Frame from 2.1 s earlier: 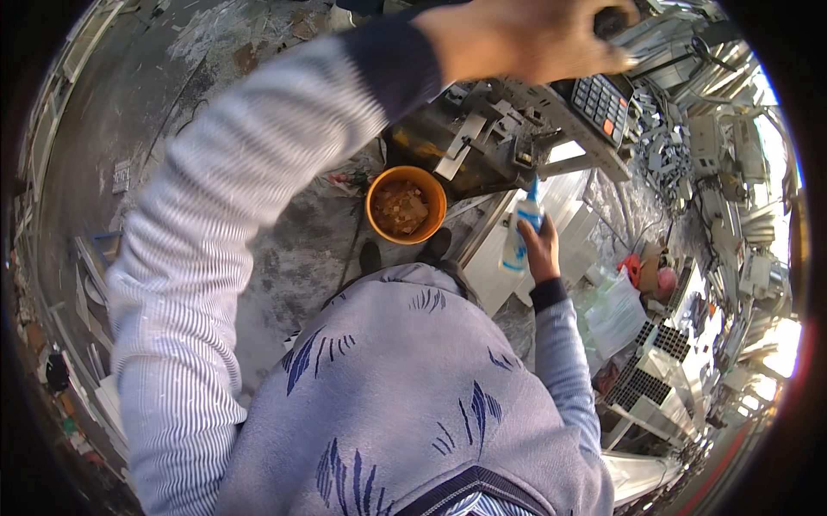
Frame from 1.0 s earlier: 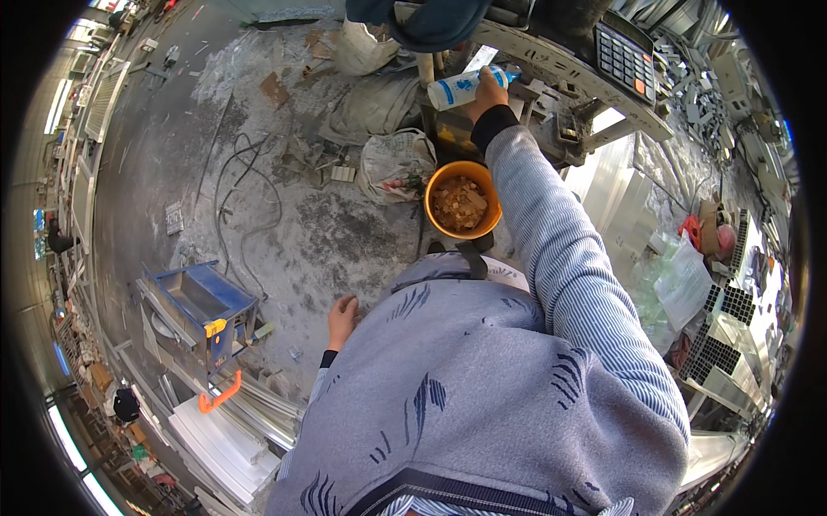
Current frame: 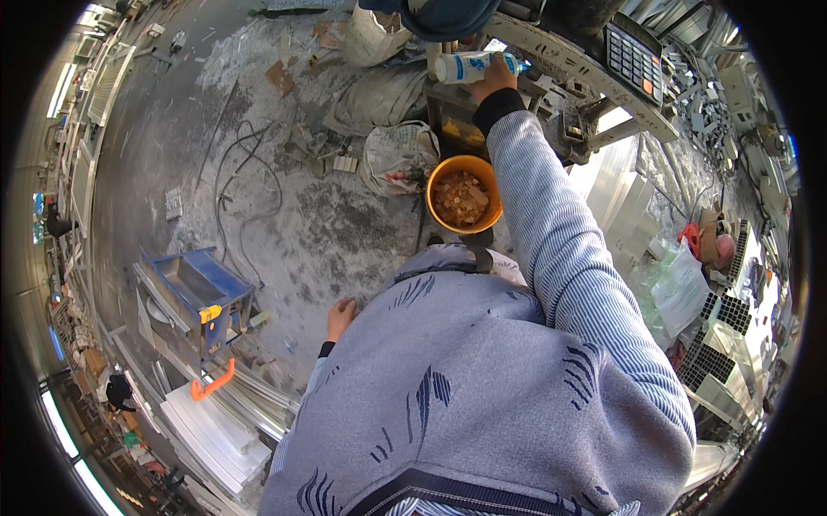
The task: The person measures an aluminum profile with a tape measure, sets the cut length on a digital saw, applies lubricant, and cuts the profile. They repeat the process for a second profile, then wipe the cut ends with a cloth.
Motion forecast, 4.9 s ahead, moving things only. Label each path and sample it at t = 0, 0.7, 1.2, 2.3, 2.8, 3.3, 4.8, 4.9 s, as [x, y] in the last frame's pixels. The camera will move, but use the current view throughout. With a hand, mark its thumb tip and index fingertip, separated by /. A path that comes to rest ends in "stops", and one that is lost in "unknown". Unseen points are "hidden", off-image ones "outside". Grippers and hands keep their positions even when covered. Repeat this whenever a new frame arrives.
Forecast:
white squeeze bottle with blue nozzle: [474, 67] [477, 72] [477, 73] [564, 121] [574, 120] [580, 118] [573, 91] [572, 91]
left hand: [353, 301]/[351, 297] [357, 303]/[355, 301] [360, 303]/[359, 302] [384, 299]/[384, 298] [388, 299]/[389, 300] [390, 296]/[390, 295] [381, 289]/[381, 289] [382, 290]/[382, 290]
right hand: [483, 56]/[490, 54] [478, 73]/[494, 56] [477, 79]/[493, 52] [550, 101]/[553, 112] [557, 102]/[564, 107] [561, 102]/[572, 105] [572, 103]/[583, 81] [572, 102]/[583, 81]

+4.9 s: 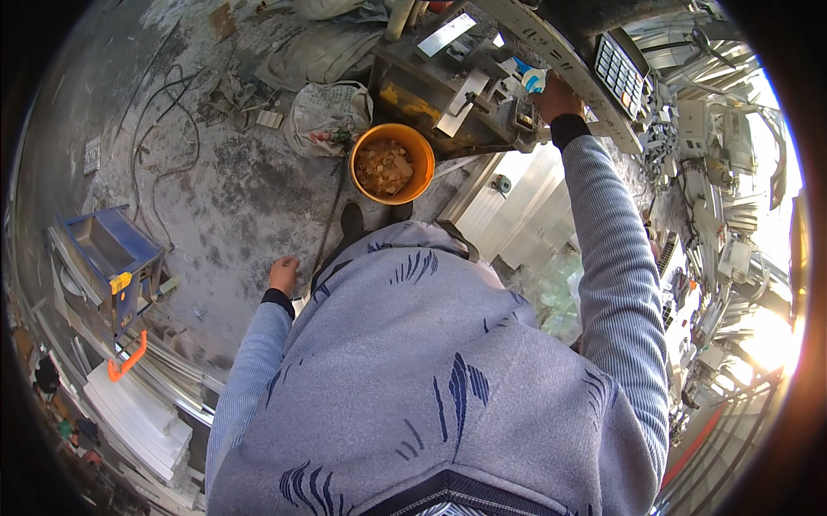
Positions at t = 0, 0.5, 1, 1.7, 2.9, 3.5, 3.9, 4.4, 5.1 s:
white squeeze bottle with blue nozzle: [534, 81] [533, 82] [529, 81] [489, 108] [439, 58] [435, 65] [443, 73] [397, 109] [303, 116]
left hand: [296, 257]/[295, 257] [297, 256]/[297, 256] [295, 254]/[296, 254] [293, 252]/[293, 252] [284, 262]/[283, 261] [280, 263]/[280, 261] [283, 258]/[281, 256] [338, 165]/[331, 156] [329, 123]/[306, 115]
right hand: [530, 92]/[548, 75] [527, 95]/[547, 80] [525, 95]/[542, 78] [485, 82]/[488, 97] [445, 46]/[461, 50] [455, 45]/[463, 59] [465, 50]/[462, 64] [384, 97]/[400, 81] [524, 54]/outside

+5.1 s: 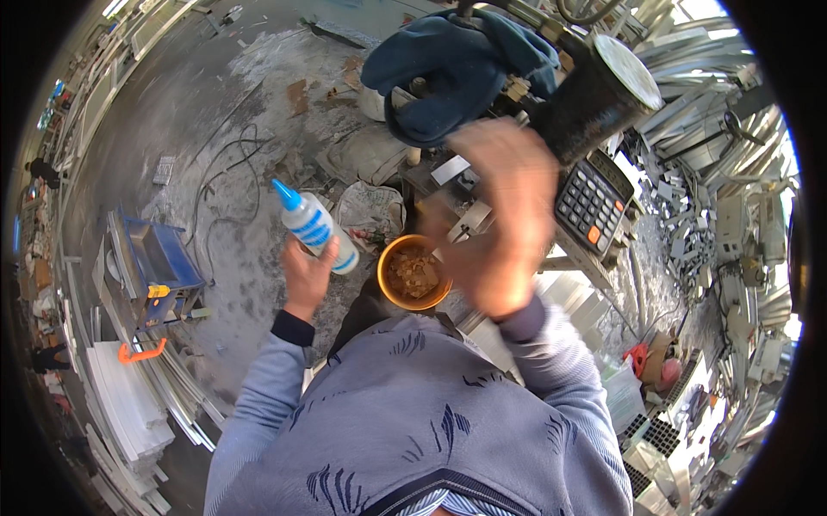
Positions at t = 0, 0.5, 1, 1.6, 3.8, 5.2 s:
white squeeze bottle with blue nozzle: [317, 230] [302, 101] [429, 31] [511, 69] hidden [484, 82]
left hand: [335, 240]/[320, 228] [323, 124]/[312, 114] [443, 63]/[439, 51] [514, 100]/[516, 83] [322, 377]/[326, 378] [355, 372]/[348, 359]
right hand: [457, 210]/[466, 150] [640, 83]/[650, 62] [646, 101]/[677, 103] [641, 101]/[671, 79] [578, 88]/[577, 62] [435, 276]/[444, 267]

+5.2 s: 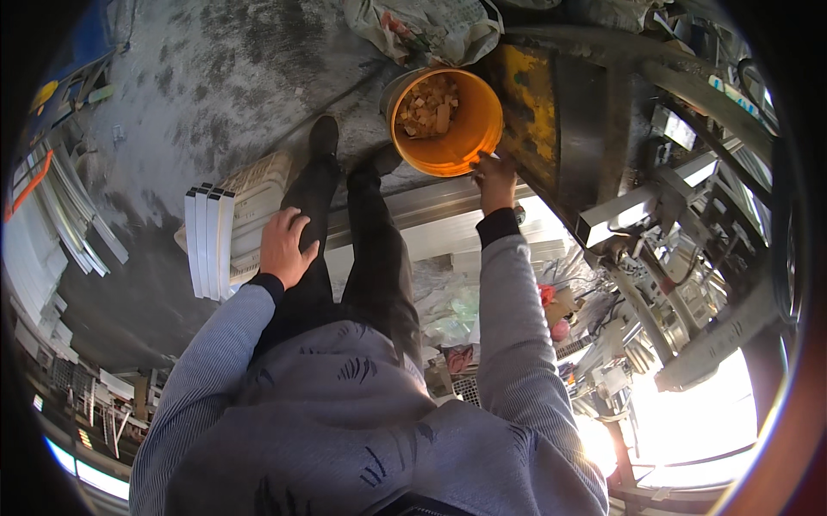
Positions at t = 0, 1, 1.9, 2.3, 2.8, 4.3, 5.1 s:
aluminum profile with punched slots: [627, 210] [627, 210] [627, 210] [627, 210] [620, 213] [618, 195] [616, 191]
left hand: [312, 242]/[305, 220] [319, 243]/[320, 218] [344, 197]/[343, 180] [538, 213]/[550, 149] [557, 201]/[552, 165] [559, 188]/[557, 169] [558, 185]/[545, 179]
right hand: [481, 156]/[491, 145] [516, 72]/[520, 68] [449, 299]/[448, 290] [486, 251]/[492, 236] [571, 245]/[588, 232] [585, 240]/[604, 226] [409, 292]/[411, 283]

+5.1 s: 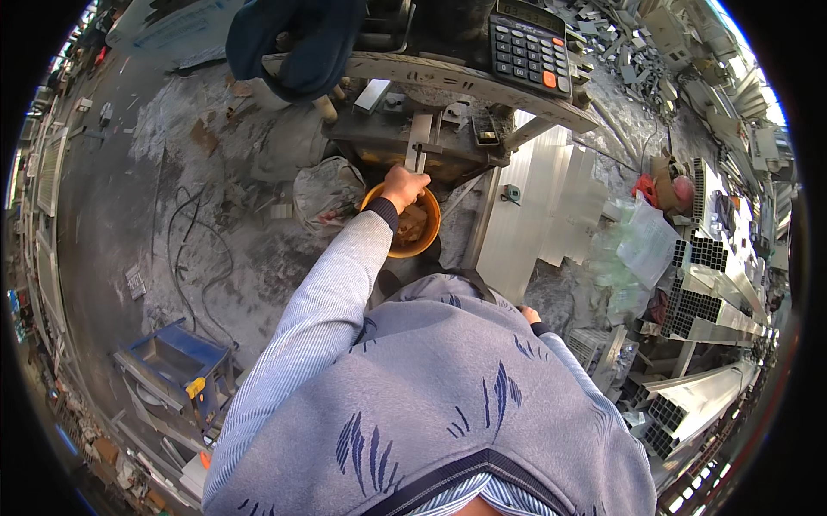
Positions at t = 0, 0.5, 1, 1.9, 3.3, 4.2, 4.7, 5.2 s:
aluminum profile with punched slots: [417, 144] [410, 146] [409, 148] [421, 147] [421, 145] [413, 174] stops
left hand: [427, 177]/[421, 184] [413, 175]/[409, 178] [414, 173]/[408, 175] [432, 176]/[428, 183] [432, 180]/[425, 183] [416, 247]/[410, 231] [426, 230]/[415, 215] [424, 227]/[417, 222]
right hand: [513, 313]/[511, 307] [487, 316]/[489, 313] [480, 315]/[483, 314] [506, 326]/[507, 320] [464, 238]/[464, 219] [406, 235]/[402, 215] [431, 217]/[427, 195] [494, 157]/[497, 133]

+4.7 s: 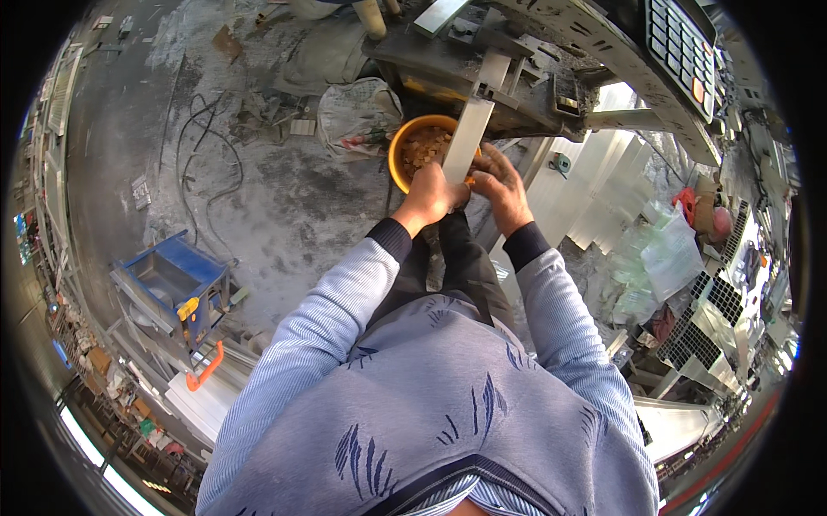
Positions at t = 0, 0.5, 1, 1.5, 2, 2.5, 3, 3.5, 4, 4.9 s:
aluminum profile with punched slots: [474, 119] [475, 118] [479, 118] [483, 117] [486, 117] [486, 118] [489, 118] [481, 129] [466, 161] [470, 146]
left hand: [468, 190]/[458, 167] [467, 187]/[459, 176] [469, 187]/[459, 172] [471, 183]/[459, 164] [474, 184]/[466, 170] [477, 187]/[469, 174] [480, 186]/[467, 168] [470, 199]/[457, 177] [442, 261]/[432, 241] [446, 244]/[436, 227]
right hand: [479, 178]/[478, 149] [564, 127]/[574, 101] [565, 132]/[572, 102] [492, 134]/[494, 119] [467, 108]/[461, 115] [465, 108]/[469, 116] [468, 107]/[469, 116] [462, 130]/[459, 137] [433, 191]/[431, 194] [437, 172]/[434, 174]

